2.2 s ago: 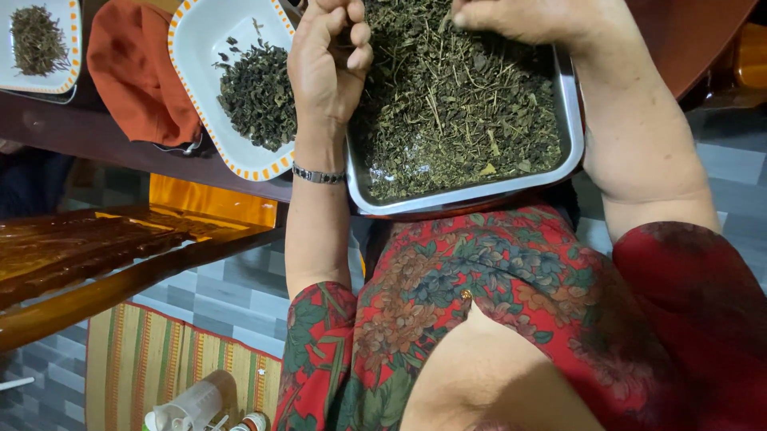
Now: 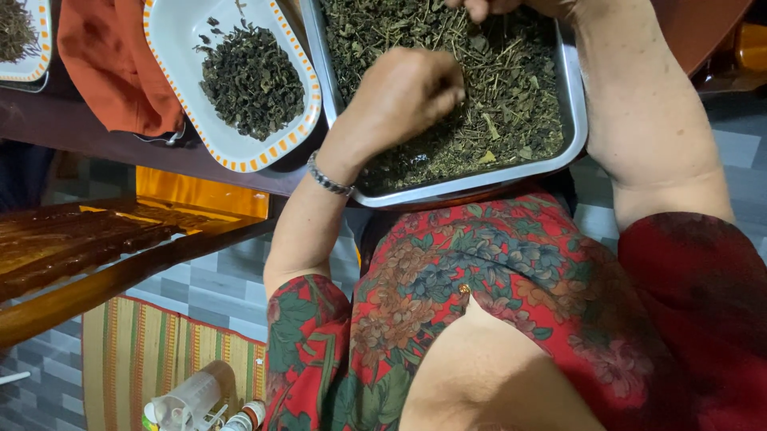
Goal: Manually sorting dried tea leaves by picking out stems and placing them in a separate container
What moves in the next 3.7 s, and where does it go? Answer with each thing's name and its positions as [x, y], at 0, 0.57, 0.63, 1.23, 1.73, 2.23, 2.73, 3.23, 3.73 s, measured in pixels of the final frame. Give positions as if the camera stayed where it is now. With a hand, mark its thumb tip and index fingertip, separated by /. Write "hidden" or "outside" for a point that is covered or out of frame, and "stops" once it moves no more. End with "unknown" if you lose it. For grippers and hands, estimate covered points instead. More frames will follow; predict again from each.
left hand: [453, 95]/[454, 91] [369, 22]/[384, 16] [371, 16]/[385, 18] [376, 1]/[380, 15] outside/[381, 18] outside/[376, 17] outside/[361, 25] outside/[380, 6] [422, 30]/[424, 22]

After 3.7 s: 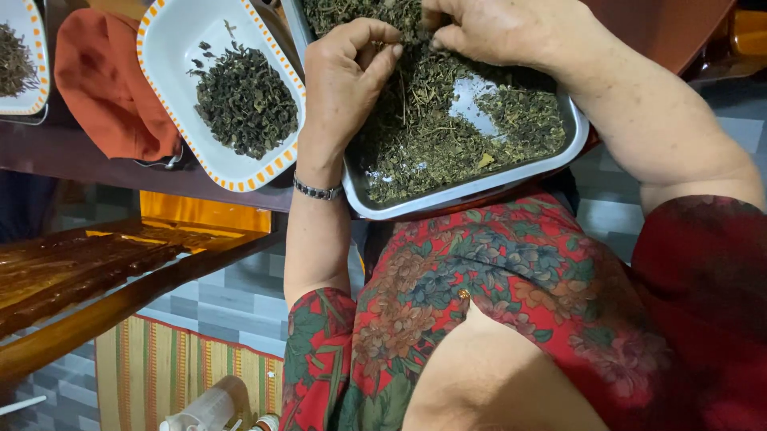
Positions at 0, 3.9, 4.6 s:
left hand: [397, 50]/[398, 43] [415, 49]/[404, 49] [392, 24]/[390, 26]
right hand: [440, 41]/[438, 39] outside [432, 14]/[434, 8]

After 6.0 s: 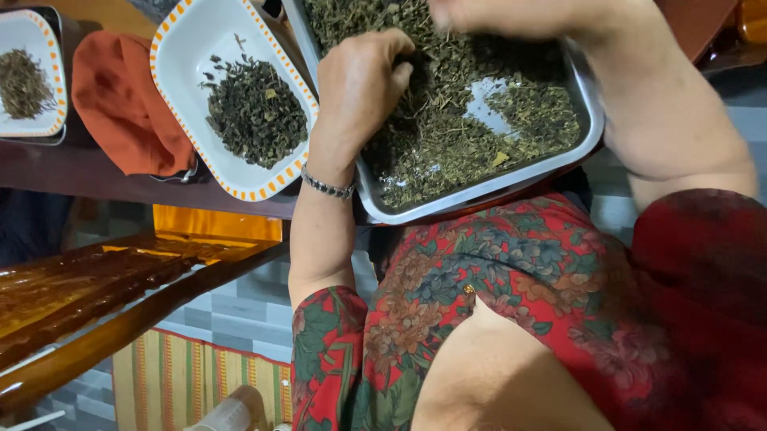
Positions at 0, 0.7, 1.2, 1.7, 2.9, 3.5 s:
left hand: [405, 70]/[408, 51] [412, 63]/[411, 46] [422, 67]/[418, 49] [411, 62]/[406, 48] [409, 70]/[414, 68] [457, 101]/[460, 80]
right hand: [451, 52]/[445, 48] [464, 118]/[459, 109] [466, 114]/[466, 107] [476, 6]/[473, 7] [429, 40]/[424, 35] [438, 48]/[446, 36]

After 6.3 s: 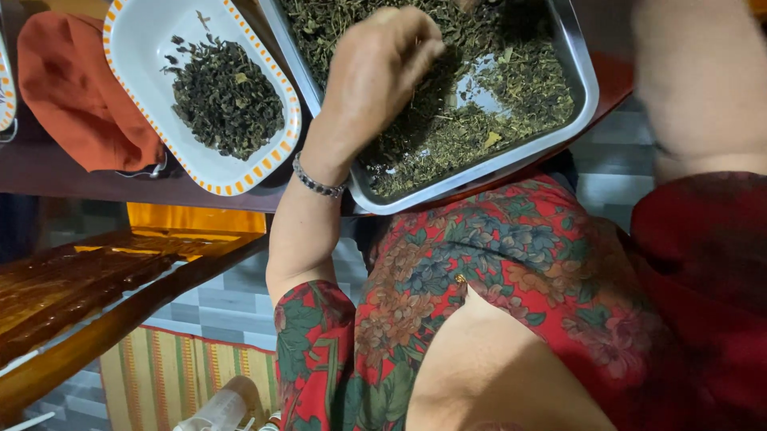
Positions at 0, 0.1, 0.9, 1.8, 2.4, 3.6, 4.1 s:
left hand: [439, 44]/[432, 47] [429, 27]/[419, 33] outside/[382, 34] outside/[379, 14] [387, 7]/[383, 14] [418, 94]/[420, 86] [419, 83]/[417, 80]

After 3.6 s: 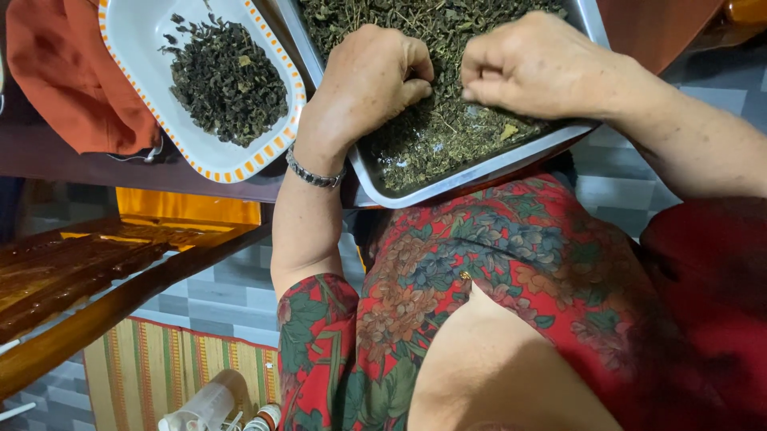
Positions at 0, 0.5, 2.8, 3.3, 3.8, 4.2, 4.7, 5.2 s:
left hand: [424, 90]/[426, 81] [426, 79]/[424, 76] outside/[373, 25] [412, 9]/[373, 28] [458, 74]/[467, 64] [467, 93]/[487, 76] [474, 71]/[473, 69] outside/[418, 35]
right hand: [468, 93]/[478, 87] [463, 75]/[467, 69] unknown

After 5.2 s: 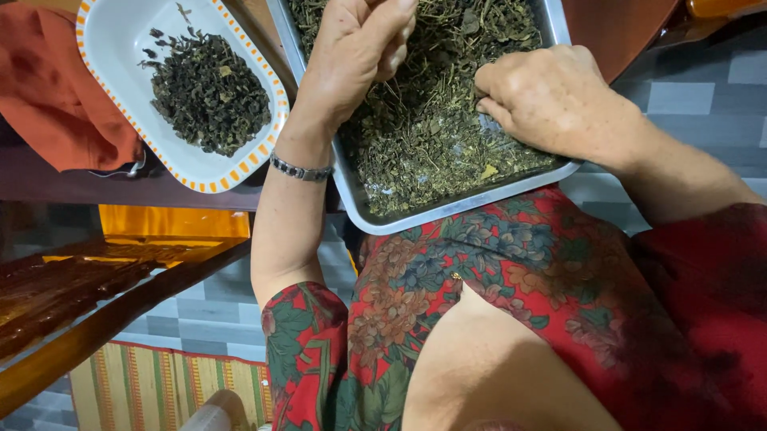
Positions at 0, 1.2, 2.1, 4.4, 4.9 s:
left hand: outside/[395, 41] [405, 26]/[385, 44] [409, 57]/[405, 57] [406, 61]/[408, 49] [409, 73]/[405, 43]
right hand: [486, 103]/[501, 94] [456, 80]/[459, 79] [463, 48]/[471, 56] unknown

